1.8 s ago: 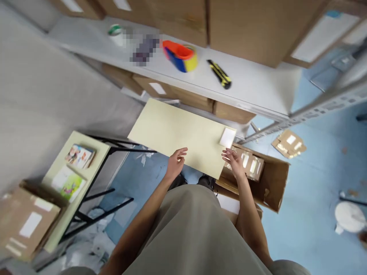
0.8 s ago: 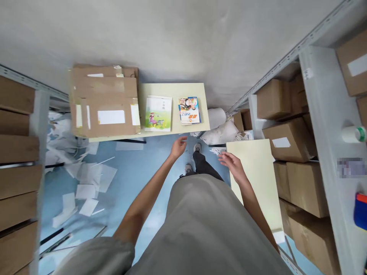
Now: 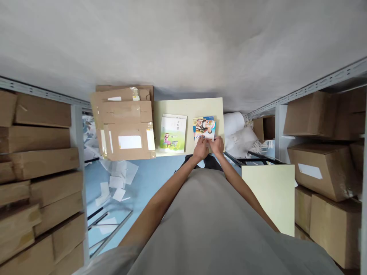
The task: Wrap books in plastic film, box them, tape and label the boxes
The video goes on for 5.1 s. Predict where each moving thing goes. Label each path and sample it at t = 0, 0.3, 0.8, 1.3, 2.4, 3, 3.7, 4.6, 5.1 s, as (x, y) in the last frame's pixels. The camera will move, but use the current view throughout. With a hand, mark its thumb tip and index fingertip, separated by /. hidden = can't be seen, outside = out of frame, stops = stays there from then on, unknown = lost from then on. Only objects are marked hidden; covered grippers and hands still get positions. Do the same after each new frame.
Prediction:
small book with orange title and purple back: (204, 129) (205, 129) (208, 145) (248, 182) (308, 225) (318, 250) (318, 248) (322, 251) (322, 241)
left hand: (206, 149)/(208, 140) (204, 149)/(208, 140) (203, 146)/(211, 134) (245, 183)/(237, 175) (320, 237)/(301, 218) (314, 240)/(305, 229) (326, 256)/(306, 233) (326, 255)/(310, 235) (328, 258)/(311, 236)
right hand: (208, 139)/(213, 138) (207, 141)/(211, 140) (209, 151)/(209, 149) (260, 199)/(270, 190) (328, 263)/(317, 244) (336, 274)/(309, 257) (338, 274)/(315, 250) outside/(327, 259) (337, 274)/(327, 247)

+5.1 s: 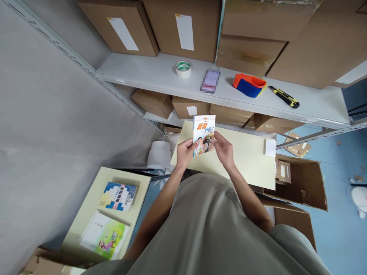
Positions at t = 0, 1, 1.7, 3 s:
left hand: (202, 141)/(201, 141) (199, 143)/(200, 142) (203, 143)/(205, 142) (192, 138)/(191, 140)
right hand: (212, 139)/(211, 131) (216, 138)/(213, 142) (209, 136)/(208, 136) (215, 139)/(209, 139)

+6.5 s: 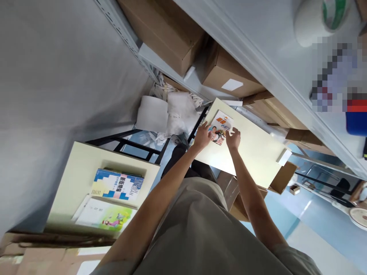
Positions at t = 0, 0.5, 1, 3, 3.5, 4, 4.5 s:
translucent white wrapping film sheet: (181, 112) (181, 112) (178, 109) (141, 105) (119, 68) (241, 142) (238, 145)
left hand: (209, 132)/(212, 127) (173, 129)/(174, 126) (180, 129)/(180, 128) (132, 127)/(134, 120) (145, 174)/(133, 169) (268, 170)/(268, 172) (255, 162)/(257, 164)

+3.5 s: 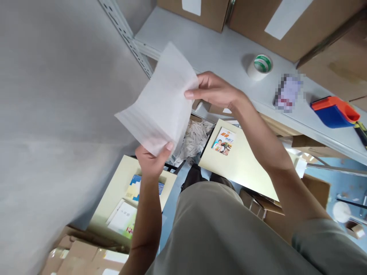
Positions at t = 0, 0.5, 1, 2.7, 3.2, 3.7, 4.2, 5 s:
translucent white wrapping film sheet: (163, 103) (246, 145) (249, 155) (241, 157) (237, 156) (235, 157) (241, 150) (245, 161)
left hand: (172, 143)/(166, 146) (263, 162)/(262, 162) (264, 170)/(267, 171) (220, 137)/(218, 134) (213, 146)/(209, 142) (215, 153)/(215, 154) (216, 149)/(217, 150) (229, 161)/(221, 148)
right hand: (184, 97)/(183, 100) (294, 132)/(291, 129) (284, 154)/(280, 158) (223, 150)/(225, 151) (256, 158)/(259, 160) (257, 160)/(257, 161) (268, 160)/(265, 160) (274, 171)/(272, 171)

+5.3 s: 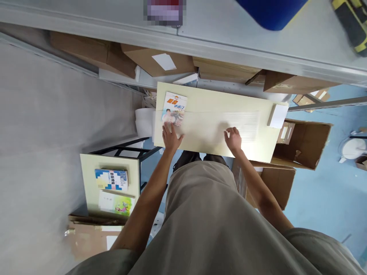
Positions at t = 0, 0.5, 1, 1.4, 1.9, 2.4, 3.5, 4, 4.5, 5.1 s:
small book with orange title and purple back: (174, 110) (174, 108) (174, 110) (182, 95) (231, 129) (230, 130) (231, 127) (231, 128) stops
translucent white wrapping film sheet: (205, 128) (209, 129) (205, 130) (202, 129) (202, 129) (205, 130) (195, 129) stops
left hand: (185, 134)/(172, 122) (170, 116)/(169, 108) (169, 107)/(168, 106) (175, 99)/(174, 96) (227, 127)/(221, 125) (225, 127)/(221, 127) (224, 128)/(221, 128) (224, 130)/(221, 126) (241, 143)/(237, 137) (233, 145)/(231, 140)
right hand: (225, 132)/(224, 132) (177, 125)/(180, 122) (181, 126)/(183, 125) (190, 129)/(192, 124) (237, 134)/(236, 134) (248, 134)/(247, 133) (227, 135)/(224, 135) (238, 127)/(239, 127) (236, 126)/(238, 130) (229, 115)/(231, 119)

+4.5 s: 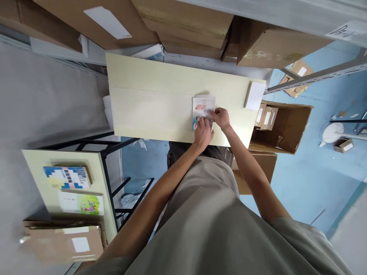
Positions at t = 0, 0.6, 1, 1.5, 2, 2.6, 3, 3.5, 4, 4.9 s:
small book with orange title and purple back: (204, 113) (201, 114) (193, 116) (184, 114) (185, 113) (186, 109) stops
translucent white wrapping film sheet: (161, 113) (156, 113) (151, 112) (151, 111) (152, 111) (154, 109) (151, 108) stops
yellow and black utility knife: outside outside outside outside outside outside outside outside (220, 99) (177, 102)
left hand: (216, 130)/(211, 123) (205, 132)/(203, 126) (188, 130)/(190, 130) (179, 125)/(181, 132) (172, 117)/(173, 112) (179, 110)/(178, 104) (244, 21)/outside outside unknown
right hand: (209, 110)/(212, 115) (200, 97)/(202, 101) (193, 100)/(199, 97) (179, 101)/(178, 97) (196, 117)/(201, 113) (197, 114)/(200, 109) outside outside (220, 107)/(222, 92) (177, 110)/(179, 102)

